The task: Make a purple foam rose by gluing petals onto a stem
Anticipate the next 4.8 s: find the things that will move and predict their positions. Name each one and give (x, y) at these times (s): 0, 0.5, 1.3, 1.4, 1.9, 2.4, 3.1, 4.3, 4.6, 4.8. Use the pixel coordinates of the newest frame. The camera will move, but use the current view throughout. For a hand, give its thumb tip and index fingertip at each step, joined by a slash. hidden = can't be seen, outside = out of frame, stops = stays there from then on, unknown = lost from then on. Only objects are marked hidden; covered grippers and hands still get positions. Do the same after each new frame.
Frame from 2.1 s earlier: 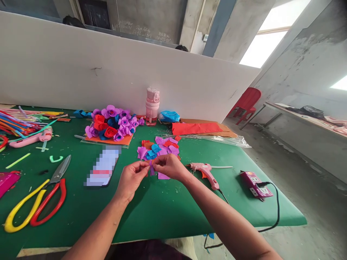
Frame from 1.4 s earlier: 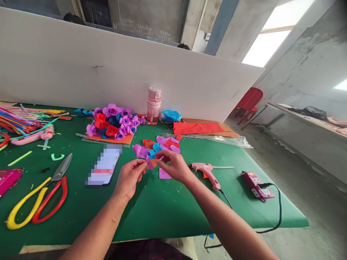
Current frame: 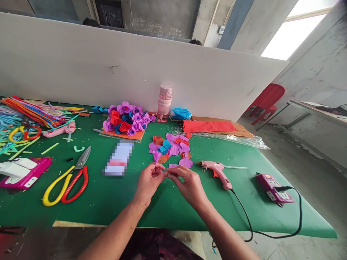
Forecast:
purple foam rose bud on a stem: (157, 157) (163, 159) (164, 159) (164, 159) (157, 157) (148, 157) (162, 161) (164, 163) (168, 166) (168, 167)
purple foam petal: (165, 171) (171, 168) (171, 167) (171, 167) (185, 164) (158, 176) (171, 180) (167, 183) stops
pink hot glue gun: (217, 170) (217, 170) (217, 170) (217, 170) (217, 170) (217, 170) (217, 170) (222, 162) (220, 170) (205, 176)
left hand: (171, 171)/(165, 170) (175, 169)/(172, 172) (177, 169)/(172, 170) (178, 169)/(173, 170) (168, 168)/(164, 168) (157, 168)/(158, 169) (173, 178)/(169, 180) (168, 180)/(165, 182) (167, 180)/(164, 185) (166, 180)/(165, 186)
right hand: (170, 175)/(166, 172) (176, 170)/(175, 173) (175, 169)/(176, 175) (178, 168)/(178, 175) (186, 159)/(184, 167) (162, 177)/(167, 179) (173, 180)/(178, 184) (228, 170)/(224, 173) (224, 170)/(209, 175) (209, 183)/(198, 186)

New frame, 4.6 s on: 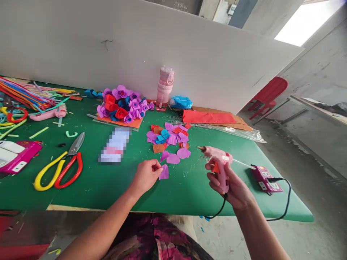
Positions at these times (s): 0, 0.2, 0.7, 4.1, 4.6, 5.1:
pink hot glue gun: (219, 160) (204, 165) (195, 173) (185, 179) (191, 176) (193, 176)
right hand: (223, 160)/(206, 165) (207, 172)/(195, 175) (198, 184)/(189, 179) (189, 189)/(189, 192) (195, 184)/(185, 180) (197, 184)/(193, 187)

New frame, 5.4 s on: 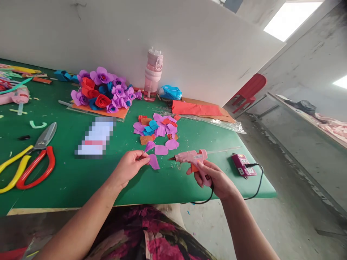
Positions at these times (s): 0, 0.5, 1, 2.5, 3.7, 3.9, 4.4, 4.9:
purple foam rose bud on a stem: (150, 146) (143, 137) (149, 111) (151, 119) (157, 124) stops
purple foam petal: (154, 162) (152, 157) (151, 130) (166, 122) (164, 123) stops
pink hot glue gun: (193, 158) (195, 143) (196, 146) stops
left hand: (154, 158)/(150, 163) (150, 154)/(145, 156) (153, 126)/(147, 126) (155, 131)/(152, 130) (160, 138)/(155, 136) (160, 137)/(157, 136) (159, 135)/(157, 135) (158, 135)/(156, 135)
right hand: (198, 161)/(191, 172) (198, 144)/(199, 152) (164, 112)/(153, 123) (169, 121)/(165, 125) (165, 124)/(162, 128) stops

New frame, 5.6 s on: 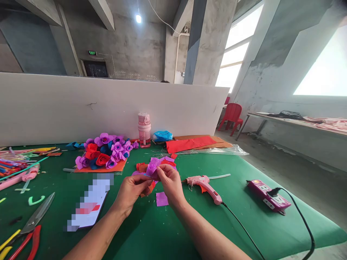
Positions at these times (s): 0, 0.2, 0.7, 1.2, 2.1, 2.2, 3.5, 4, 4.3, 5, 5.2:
purple foam rose bud on a stem: (152, 168) (151, 168) (150, 168) (149, 169) (152, 166) (151, 166) (148, 168) (147, 168) (146, 167) stops
purple foam petal: (155, 164) (155, 164) (153, 164) (151, 166) (153, 164) (152, 165) (149, 169) (149, 169) (146, 167) hidden hidden
left hand: (155, 180)/(154, 181) (154, 181)/(153, 181) (153, 178)/(151, 177) (153, 178)/(151, 178) (151, 177)/(150, 174) (146, 172)/(147, 172) (149, 175)/(149, 174) stops
right hand: (156, 166)/(155, 171) (156, 167)/(156, 172) (152, 177)/(151, 169) (149, 178)/(149, 168) (151, 173)/(153, 166) (150, 174)/(152, 166) (147, 177)/(151, 170) (146, 177)/(151, 171) (149, 174)/(151, 175) (150, 177)/(147, 174) (149, 176)/(147, 175)

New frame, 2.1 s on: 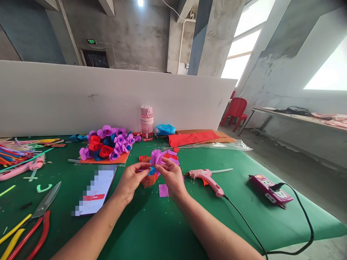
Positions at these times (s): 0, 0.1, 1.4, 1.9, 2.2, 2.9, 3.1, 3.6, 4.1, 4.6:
purple foam rose bud on a stem: (156, 158) (154, 159) (151, 160) stops
purple foam petal: (157, 157) (156, 157) (152, 161) (152, 161) (149, 160) hidden hidden hidden hidden hidden
right hand: (154, 165)/(156, 158) (153, 166)/(155, 159) (151, 169)/(154, 162) (150, 169)/(154, 164) (152, 166)/(154, 167) (153, 169)/(150, 166) (153, 168)/(150, 167) (153, 168)/(151, 168) (154, 166)/(152, 169) (153, 167)/(154, 168)

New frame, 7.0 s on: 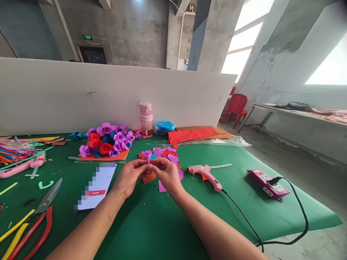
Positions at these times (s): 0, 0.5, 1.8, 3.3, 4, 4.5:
right hand: (149, 165)/(150, 162) (150, 165)/(152, 162) (150, 165)/(150, 162) (150, 165)/(148, 164) (159, 155)/(152, 160) (149, 166)/(151, 165)

